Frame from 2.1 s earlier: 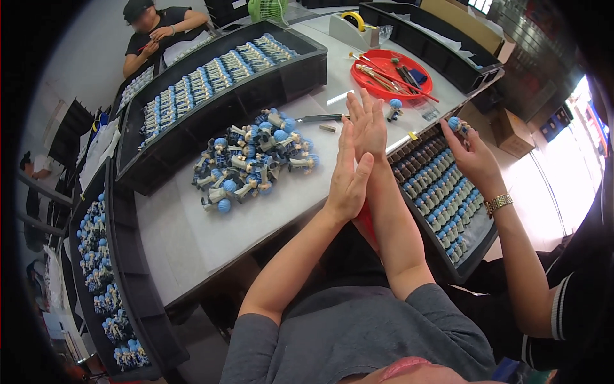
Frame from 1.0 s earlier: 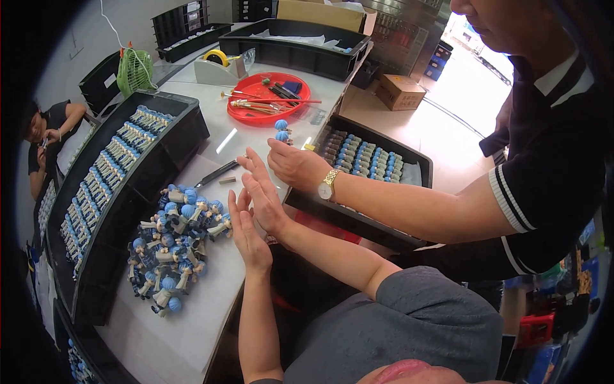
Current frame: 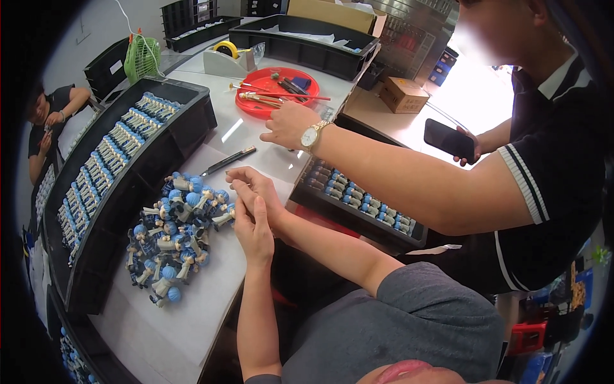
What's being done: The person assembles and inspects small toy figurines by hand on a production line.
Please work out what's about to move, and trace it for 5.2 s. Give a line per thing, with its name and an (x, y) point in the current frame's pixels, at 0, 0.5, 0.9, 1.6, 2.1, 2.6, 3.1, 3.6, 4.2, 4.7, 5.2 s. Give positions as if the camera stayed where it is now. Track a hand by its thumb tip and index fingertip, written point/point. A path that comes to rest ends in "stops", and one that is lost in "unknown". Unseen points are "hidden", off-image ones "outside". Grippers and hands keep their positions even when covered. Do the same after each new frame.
left hand: (255, 198)/(252, 187) (262, 199)/(256, 190) (259, 201)/(250, 190) (254, 212)/(237, 194) outside unknown

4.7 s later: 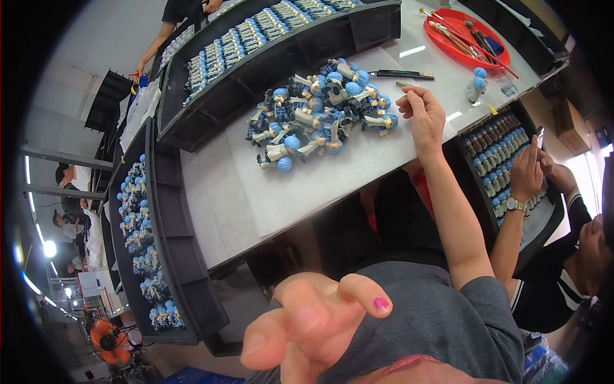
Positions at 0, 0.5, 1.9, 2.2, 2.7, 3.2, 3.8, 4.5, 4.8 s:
blue-haired toy figurine: (381, 122) (381, 122) (378, 142) (375, 145) (383, 148) stops
left hand: outside (397, 268)/(386, 256) (373, 143)/(369, 117) (374, 147)/(367, 119) (386, 157)/(379, 126) unknown
right hand: (410, 92)/(401, 89) (418, 92)/(409, 86) (412, 128)/(411, 109) (397, 146)/(398, 121) (401, 148)/(407, 118) (399, 150)/(410, 128) (398, 148)/(414, 131) stops

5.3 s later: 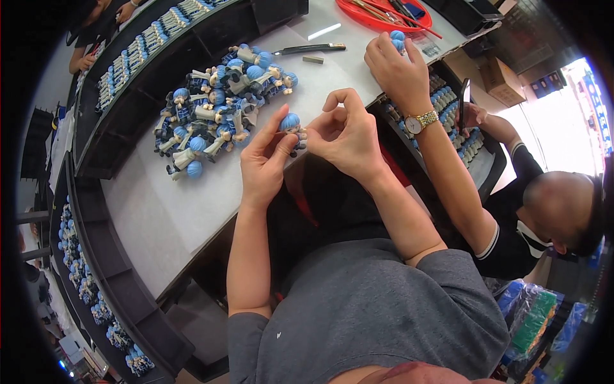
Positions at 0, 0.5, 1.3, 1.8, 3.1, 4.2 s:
blue-haired toy figurine: (294, 132) (293, 132) (296, 127) (297, 125) (280, 125) (283, 130)
left hand: (294, 138)/(284, 108) (294, 138)/(284, 106) (296, 132)/(287, 101) (298, 131)/(291, 101) (266, 122)/(270, 98) (262, 122)/(271, 103)
right hand: (310, 131)/(324, 108) (309, 130)/(329, 110) (310, 128)/(333, 105) (311, 126)/(332, 104) (295, 153)/(296, 127) (293, 155)/(295, 133)

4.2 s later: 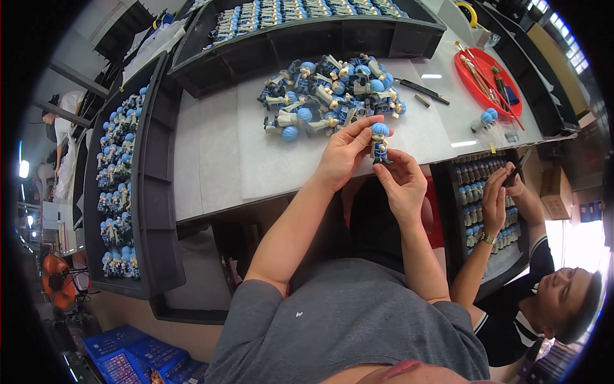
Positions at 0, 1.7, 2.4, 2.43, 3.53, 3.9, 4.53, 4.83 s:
small red and gray sanding block: (422, 100) (422, 100) (422, 100) (422, 100) (395, 147) (394, 141) stops
left hand: (369, 128)/(381, 118) (368, 136)/(381, 119) (380, 144)/(382, 124) (380, 145)/(382, 125) (385, 147)/(387, 128) stops
right hand: (378, 168)/(386, 151) (392, 165)/(396, 148) (434, 114)/(437, 104) (433, 110)/(436, 100) (398, 138)/(401, 131) (403, 128)/(414, 124) (401, 130)/(414, 127) (397, 142)/(411, 140)

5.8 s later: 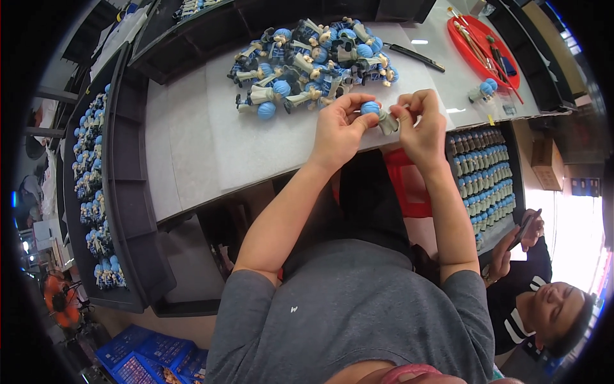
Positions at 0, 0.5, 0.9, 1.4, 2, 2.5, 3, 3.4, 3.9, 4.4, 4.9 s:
blue-haired toy figurine: (380, 116) (380, 117) (379, 119) (379, 118) (385, 131) (388, 130) (393, 136) (425, 143) (406, 160) (408, 159) (401, 152)
small red and gray sanding block: (393, 114) (416, 95) (406, 112) (411, 95) stops
right hand: (398, 108)/(414, 104) (418, 91)/(433, 88) (405, 104)/(421, 100) (412, 93)/(421, 85) (386, 148)/(395, 130) (391, 145)/(398, 128) (390, 148)/(400, 125) (416, 155)/(429, 134) (402, 169)/(415, 149) (404, 166)/(417, 148) (476, 108)/(475, 98)

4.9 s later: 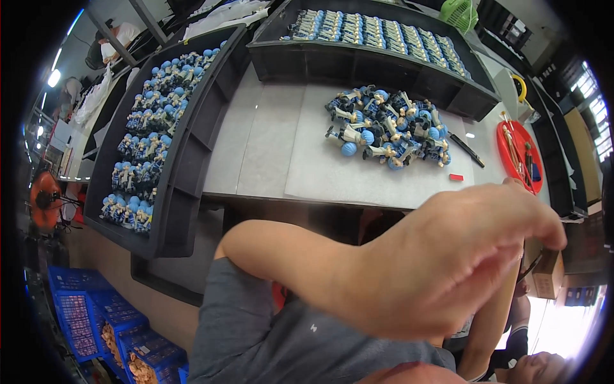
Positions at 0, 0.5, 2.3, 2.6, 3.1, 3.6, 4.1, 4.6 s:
blue-haired toy figurine: (434, 218) (431, 212) (312, 163) (307, 160) (300, 156) stops
blue-haired toy figurine: hidden hidden (283, 121) (334, 157) (367, 186) stops
left hand: (510, 257)/(540, 243) (496, 316)/(508, 302) (264, 129)/(283, 109) (318, 159)/(324, 141) (360, 167)/(371, 160) (361, 160)/(374, 161) (361, 161)/(374, 161) (358, 175)/(367, 160)
right hand: (497, 202)/(499, 193) (425, 218)/(437, 204) (319, 176)/(317, 163) (351, 159)/(347, 153) (390, 199)/(383, 187) (381, 202)/(377, 189) (383, 203)/(381, 188) (367, 208)/(390, 183)

